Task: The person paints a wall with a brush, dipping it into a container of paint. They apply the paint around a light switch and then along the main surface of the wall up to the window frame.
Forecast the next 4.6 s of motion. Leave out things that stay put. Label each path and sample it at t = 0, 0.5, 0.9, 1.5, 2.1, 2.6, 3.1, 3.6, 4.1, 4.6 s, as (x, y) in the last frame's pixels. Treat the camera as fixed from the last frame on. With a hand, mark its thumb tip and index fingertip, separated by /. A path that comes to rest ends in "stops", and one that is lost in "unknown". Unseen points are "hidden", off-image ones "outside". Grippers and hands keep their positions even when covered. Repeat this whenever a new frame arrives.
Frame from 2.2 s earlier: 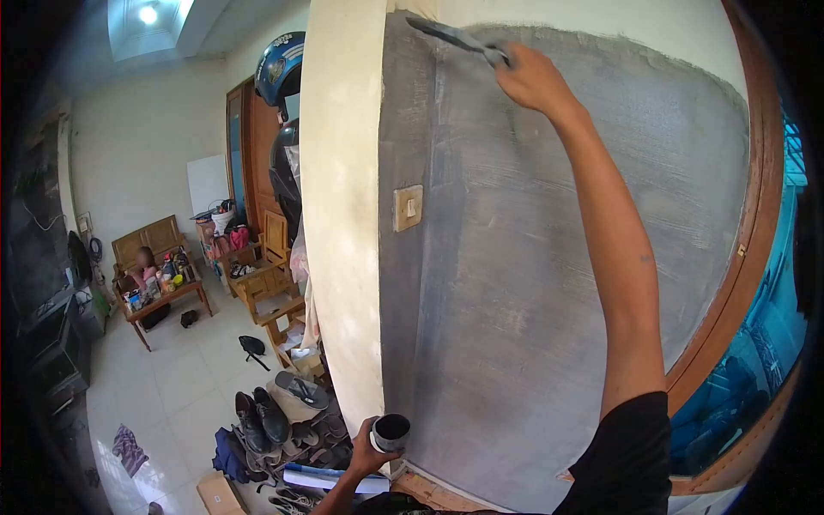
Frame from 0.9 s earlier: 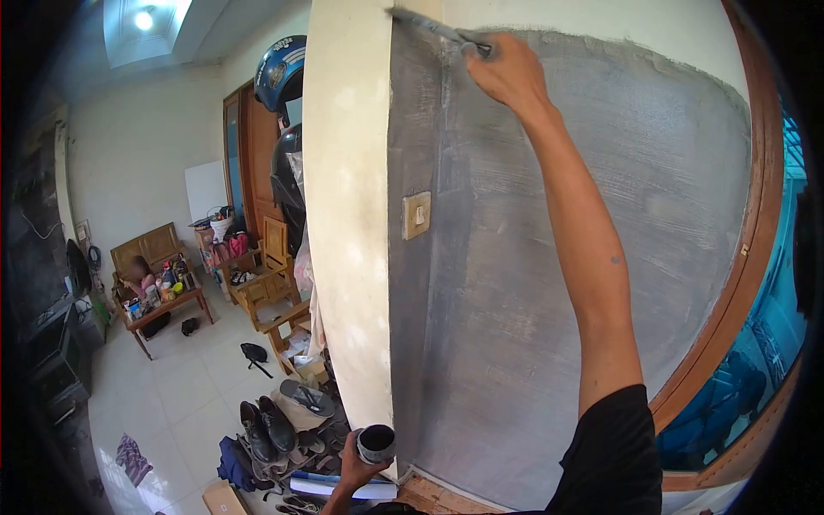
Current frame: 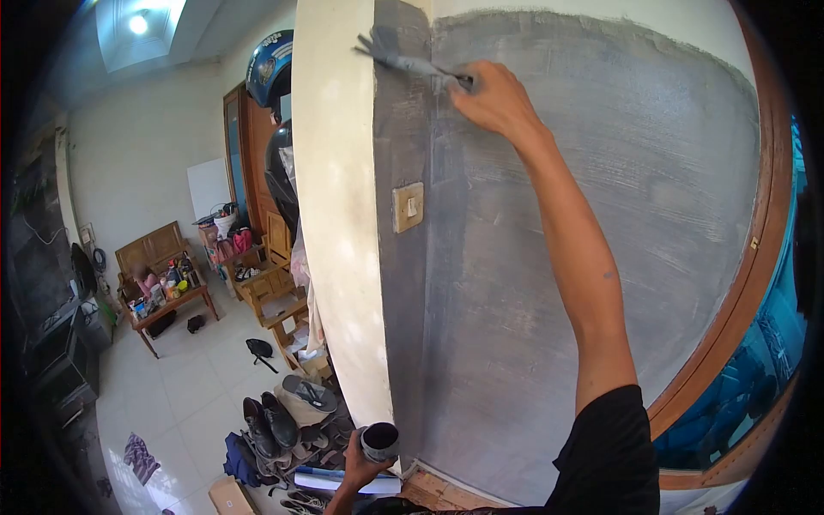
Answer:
gray paint-covered paintbrush: (415, 66) (450, 100) (462, 152) (485, 94) (469, 133) (438, 172) (444, 60) (456, 17) (455, 162) (443, 153)
small round paint container: (380, 442) (390, 447) (395, 444) (391, 435) (383, 435) (397, 434) (397, 427) (396, 424) (424, 426) (423, 425)
left hand: (395, 459)/(370, 432) (406, 465)/(381, 435) (408, 463)/(386, 433) (405, 454)/(384, 424) (401, 452)/(377, 422) (411, 452)/(390, 421) (413, 443)/(389, 415) (411, 441)/(387, 411) (436, 446)/(416, 416) (436, 444)/(416, 414)
right hand: (451, 83)/(458, 75) (492, 126)/(495, 118) (499, 180)/(498, 165) (513, 112)/(520, 94) (509, 146)/(515, 132) (474, 179)/(476, 162) (467, 73)/(477, 61) (488, 43)/(494, 36) (498, 176)/(497, 158) (474, 169)/(477, 156)

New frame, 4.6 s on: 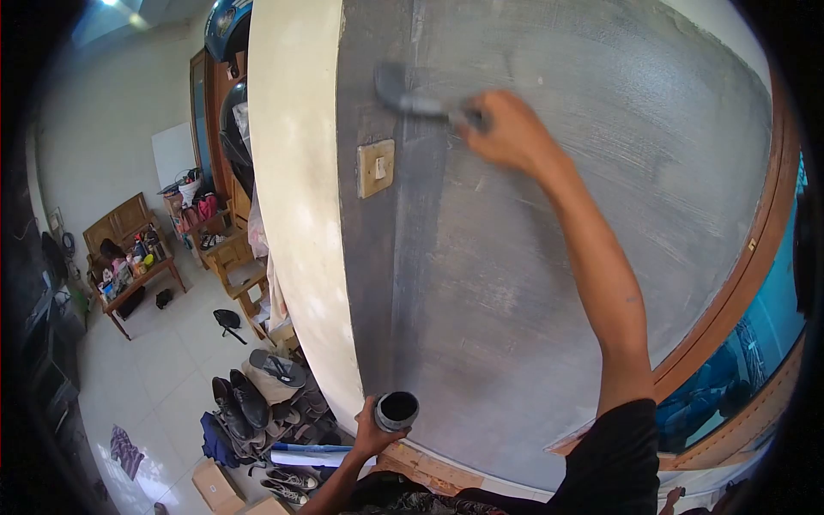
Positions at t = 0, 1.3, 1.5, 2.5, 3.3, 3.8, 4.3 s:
gray paint-covered paintbrush: (421, 106) (418, 134) (447, 123) hidden (520, 172) (391, 274) (384, 245)
small round paint container: (395, 411) (414, 405) (416, 405) (390, 399) (400, 405) hidden hidden
left hand: (410, 431)/(387, 399) (425, 425)/(402, 394) (429, 425)/(406, 394) (403, 417)/(381, 386) (411, 424)/(389, 396) unknown
right hand: (459, 126)/(463, 111) (458, 142)/(461, 128) (494, 136)/(495, 119) outside (548, 238)/(560, 222) (400, 315)/(409, 298) (386, 284)/(396, 268)

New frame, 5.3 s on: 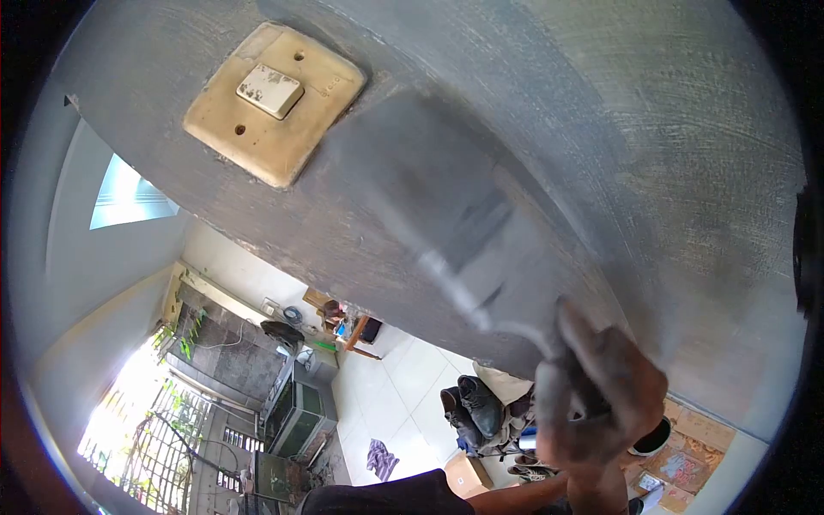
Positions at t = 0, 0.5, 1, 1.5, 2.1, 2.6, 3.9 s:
gray paint-covered paintbrush: (483, 257) (510, 228) (526, 199) (553, 258) (483, 438) (584, 454) (636, 396)
small round paint container: hidden hidden hidden hidden (655, 461) (624, 477) (600, 486)
right hand: (539, 373)/(553, 309) (548, 348)/(559, 289) (582, 341)/(589, 284) (629, 393)/(635, 320) outside/(676, 495) (641, 491)/(642, 457) (654, 420)/(653, 397)

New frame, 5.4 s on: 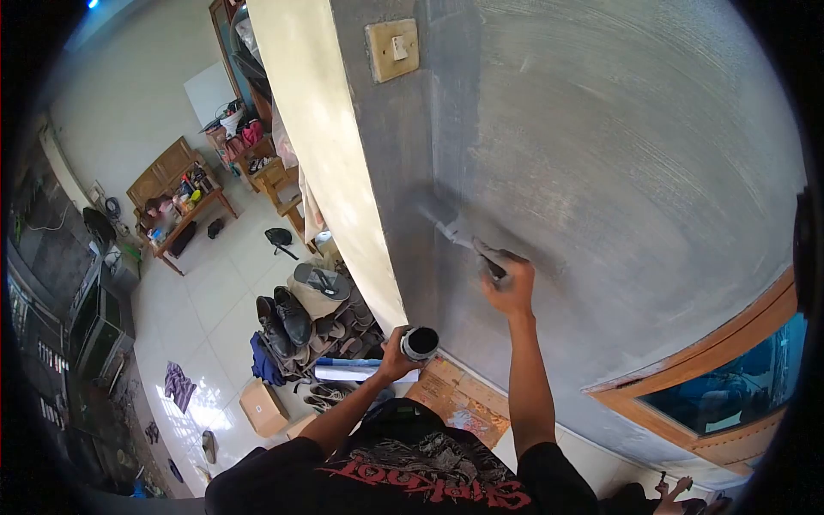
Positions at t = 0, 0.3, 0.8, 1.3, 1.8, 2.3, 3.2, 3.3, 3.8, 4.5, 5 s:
gray paint-covered paintbrush: (457, 232) (419, 151) (430, 205) (428, 231) (441, 273) (440, 234) (440, 194) (446, 244) (436, 213) (438, 313) (412, 245)
small round paint container: (418, 344) (420, 346) (421, 348) (420, 357) (427, 367) (418, 372) (415, 362) (414, 363) (426, 365) (424, 376) (421, 372)
left hand: (426, 364)/(413, 330) (426, 366)/(413, 332) (424, 368)/(412, 333) (424, 377)/(412, 342) (432, 383)/(419, 353) (427, 390)/(411, 359) (426, 380)/(409, 350) (424, 380)/(407, 350) (433, 383)/(419, 353) (429, 393)/(417, 363) (425, 389)/(413, 358)
right hand: (480, 263)/(477, 241) (452, 207)/(451, 178) (461, 245)/(458, 216) (457, 262)/(456, 236) (459, 290)/(458, 272) (454, 270)/(456, 255) (460, 233)/(463, 218) (460, 271)/(464, 260) (456, 250)/(458, 230) (452, 330)/(454, 320) (435, 276)/(436, 263)

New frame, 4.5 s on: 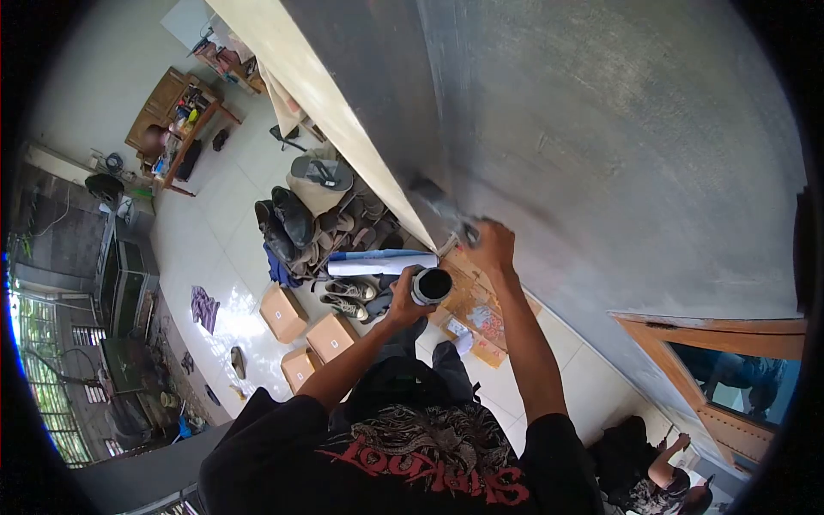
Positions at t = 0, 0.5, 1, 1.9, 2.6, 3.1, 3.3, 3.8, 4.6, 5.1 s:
gray paint-covered paintbrush: (445, 209) (391, 122) (416, 176) (443, 35) outside outside outside (445, 119) hidden outside
small round paint container: (430, 286) (427, 281) (423, 289) (428, 278) (392, 265) (385, 272) (390, 271) (408, 274) (424, 250) (416, 261)
left hand: (436, 307)/(423, 269) (432, 302)/(417, 264) (430, 310)/(415, 272) (436, 304)/(419, 263) (399, 293)/(381, 250) (396, 298)/(376, 253) (401, 295)/(380, 253) (417, 300)/(399, 257) (422, 276)/(417, 229) (410, 284)/(410, 241)
right hand: (464, 232)/(467, 219) (430, 166)/(429, 146) (443, 212)/(445, 191) (468, 97)/(485, 78) (410, 9)/outside (400, 45)/(421, 10) (411, 13)/outside (471, 156)/(484, 134) unknown

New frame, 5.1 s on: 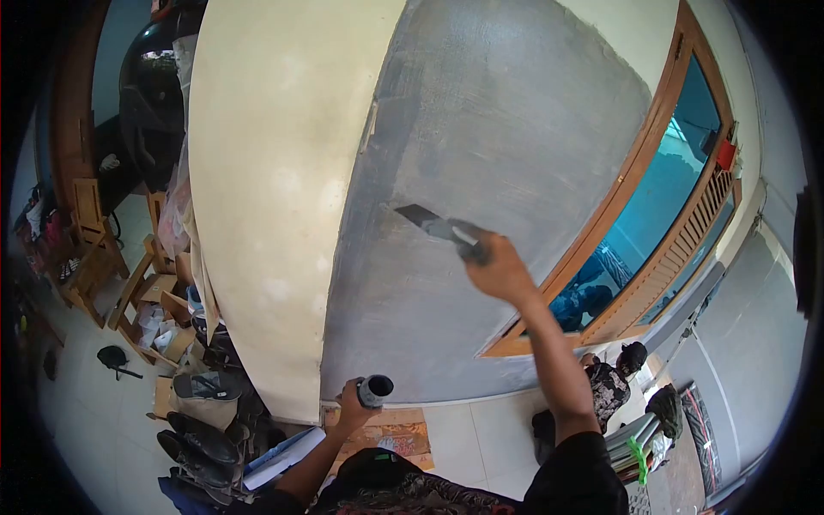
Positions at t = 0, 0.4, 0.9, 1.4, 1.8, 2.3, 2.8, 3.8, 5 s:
gray paint-covered paintbrush: (440, 228) (450, 245) (443, 159) (473, 10) (430, 53) (446, 52) outside (535, 14) (372, 275)
small round paint container: (375, 390) (365, 378) (359, 373) (359, 367) (363, 362) (364, 360) (362, 356) (379, 359) (372, 387)
left hand: (380, 407)/(362, 380) (374, 395)/(353, 368) (371, 392)/(347, 364) (372, 385)/(345, 360) (377, 379)/(349, 355) (378, 378)/(350, 354) (377, 374)/(349, 352) (393, 374)/(366, 353) (382, 401)/(358, 377)
right hand: (467, 252)/(461, 234) (505, 275)/(496, 255) (464, 181)/(459, 154) (462, 1)/outside (436, 87)/(419, 66) (453, 65)/(446, 46) outside (524, 39)/(522, 16) (386, 300)/(370, 293)

